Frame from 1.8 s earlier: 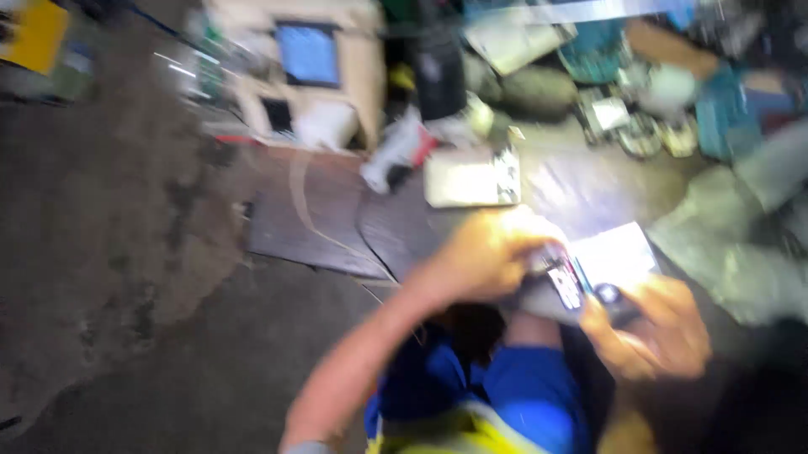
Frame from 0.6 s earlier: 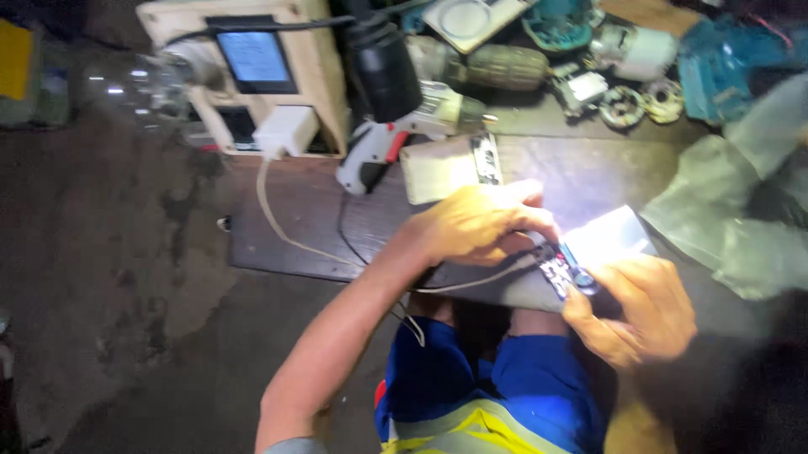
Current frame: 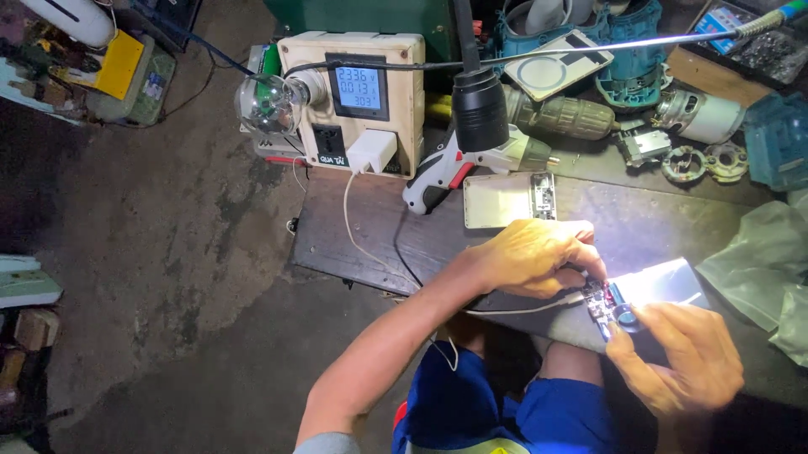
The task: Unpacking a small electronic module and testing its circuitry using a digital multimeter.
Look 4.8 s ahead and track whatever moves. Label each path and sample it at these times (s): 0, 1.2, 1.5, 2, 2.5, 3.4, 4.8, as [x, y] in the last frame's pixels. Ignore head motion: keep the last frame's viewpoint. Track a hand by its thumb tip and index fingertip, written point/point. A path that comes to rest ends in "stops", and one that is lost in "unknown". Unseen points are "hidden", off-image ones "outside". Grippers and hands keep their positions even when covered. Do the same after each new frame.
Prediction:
small black magnifying loupe: [624, 317] [601, 301] [605, 301] [614, 302] [611, 302] stops
silver battery with circuit board: [649, 295] [652, 286] [651, 286] [656, 283] [658, 280] stops
right hand: [614, 325]/[638, 311] [595, 307]/[607, 298] [589, 305]/[617, 300] [603, 301]/[622, 299] [604, 306]/[620, 295] [605, 314]/[617, 298] [602, 312]/[621, 304]

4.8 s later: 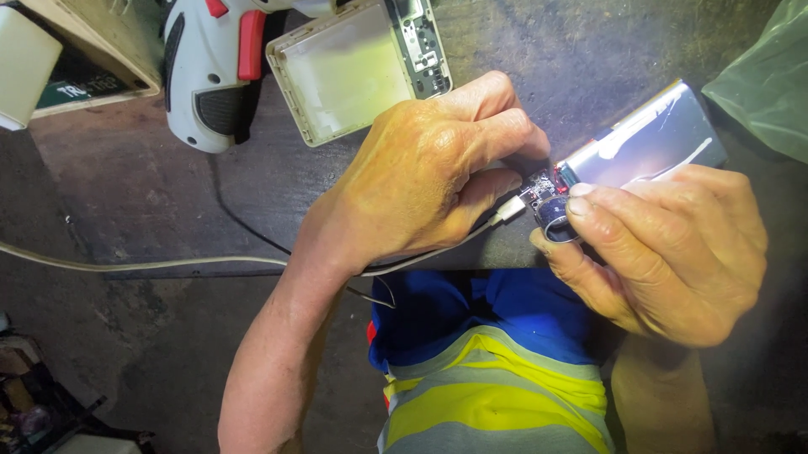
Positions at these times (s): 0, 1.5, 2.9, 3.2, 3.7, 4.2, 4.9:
small black magnifying loupe: [558, 219] [555, 227] [564, 240] [573, 245] [585, 246] [678, 215] [693, 203]
silver battery with circuit board: [629, 149] [642, 164] stops
left hand: [509, 173]/[534, 165] [510, 163]/[520, 161] [501, 164]/[509, 160] [500, 164]/[507, 160] [501, 161]/[509, 156] [447, 226]/[464, 223] [434, 259]/[460, 275]
right hand: [550, 231]/[577, 210] [547, 234]/[574, 215] [549, 269]/[588, 234] [558, 256]/[604, 240] [567, 262]/[625, 234] [657, 234]/[721, 188] [679, 224]/[723, 163]

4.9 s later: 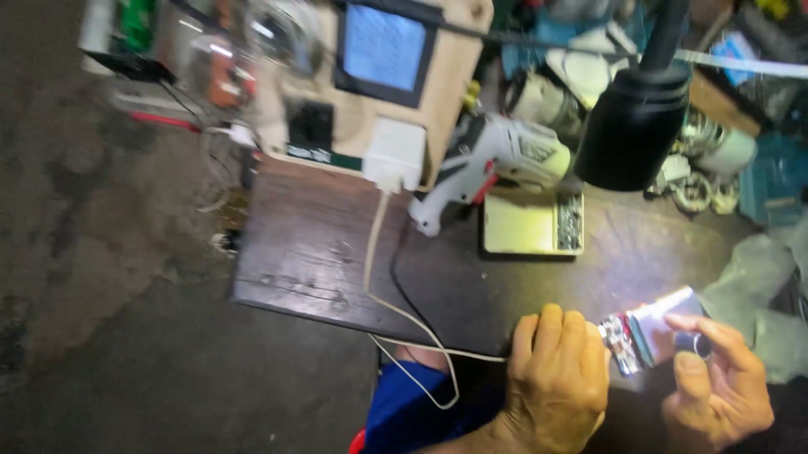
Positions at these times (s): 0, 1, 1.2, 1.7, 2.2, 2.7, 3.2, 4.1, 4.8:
silver battery with circuit board: [653, 329] [638, 326] [635, 324] [619, 329] [617, 329] [618, 329] [613, 328] [614, 327] [605, 320]
white USB charging cable: [410, 320] [410, 320] [410, 320] [410, 320] [410, 320] [410, 320] [431, 315] [431, 320] [417, 325]
left hand: [596, 332]/[587, 352] [619, 360]/[595, 311] [616, 361]/[601, 309] [613, 364]/[600, 314] [621, 364]/[596, 316] [625, 362]/[603, 313] [607, 339]/[609, 321] [604, 328]/[602, 329] [598, 340]/[590, 343]
right hand: [688, 355]/[704, 325] [668, 311]/[669, 297] [640, 308]/[641, 296] [613, 313]/[611, 299] [610, 307]/[608, 303] [614, 302]/[607, 305] [617, 298]/[602, 303] [612, 302]/[607, 306] [618, 296]/[601, 299]

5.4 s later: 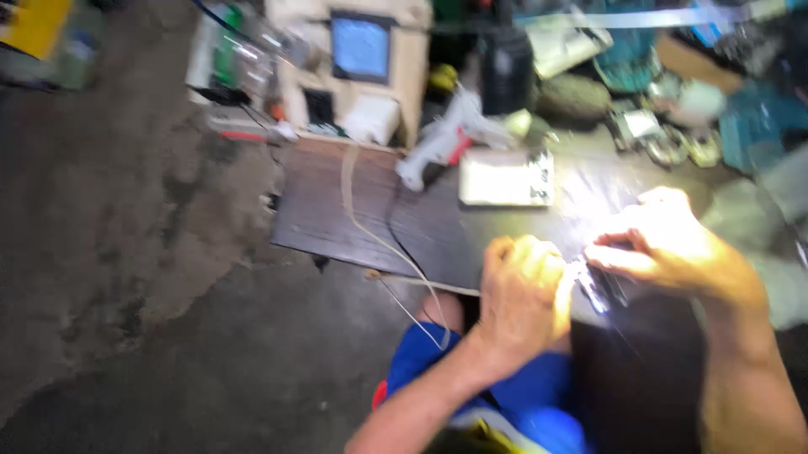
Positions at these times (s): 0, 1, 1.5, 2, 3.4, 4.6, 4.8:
small black magnifying loupe: hidden hidden hidden hidden [724, 303] [658, 291] [661, 292]
silver battery with circuit board: [603, 282] [608, 291] [608, 285] [608, 284] [631, 269] stops
right hand: [587, 264]/[615, 276] [596, 279]/[600, 273] [594, 278]/[599, 255] [590, 277]/[595, 256] [695, 301]/[760, 277] [631, 285]/[671, 279] [635, 285]/[674, 276]

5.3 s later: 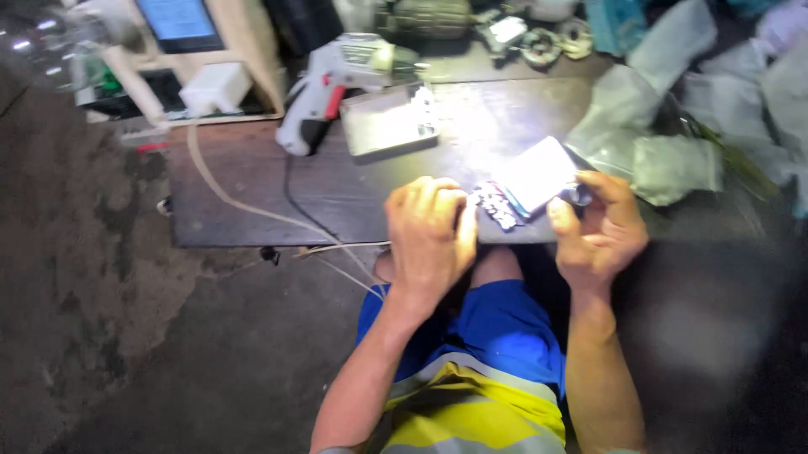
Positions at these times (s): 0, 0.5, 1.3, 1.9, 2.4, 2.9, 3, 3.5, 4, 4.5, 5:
small black magnifying loupe: [577, 194] [572, 198] [547, 211] [527, 215] [515, 213] [515, 214] [514, 212] [520, 214] [521, 213] [529, 215] [519, 214]
right hand: [552, 199]/[581, 177] [545, 204]/[577, 182] [530, 222]/[545, 195] [512, 226]/[513, 197] [506, 223]/[508, 197] [503, 221]/[509, 202] [513, 222]/[512, 198] [513, 223]/[518, 194] [513, 222]/[521, 197] [525, 223]/[526, 205] [507, 222]/[512, 201]

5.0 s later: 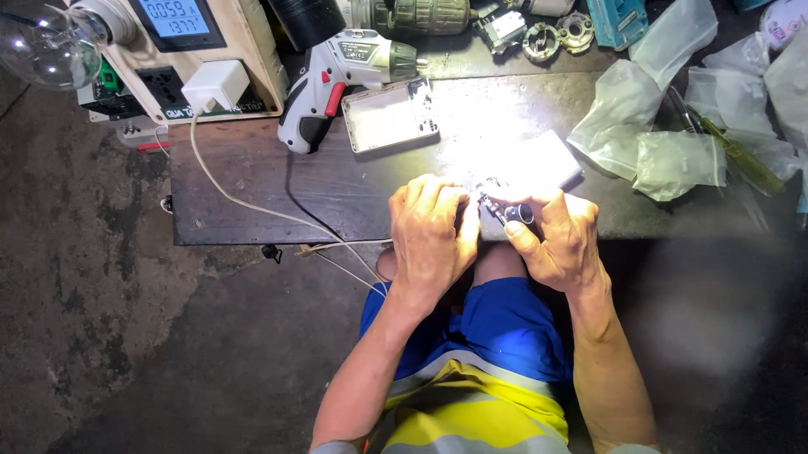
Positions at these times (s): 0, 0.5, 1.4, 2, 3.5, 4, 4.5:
small black magnifying loupe: [519, 213] [520, 208] [555, 220] [538, 226] [537, 216] [535, 223] [541, 222]
left hand: [471, 203]/[467, 201] [482, 214]/[473, 180] [488, 215]/[483, 182] [487, 214]/[481, 182] [489, 205]/[482, 182] stops
right hand: [507, 221]/[512, 200] [513, 213]/[515, 193] [543, 231]/[544, 207] [526, 236]/[526, 213] [538, 220]/[535, 201] stops

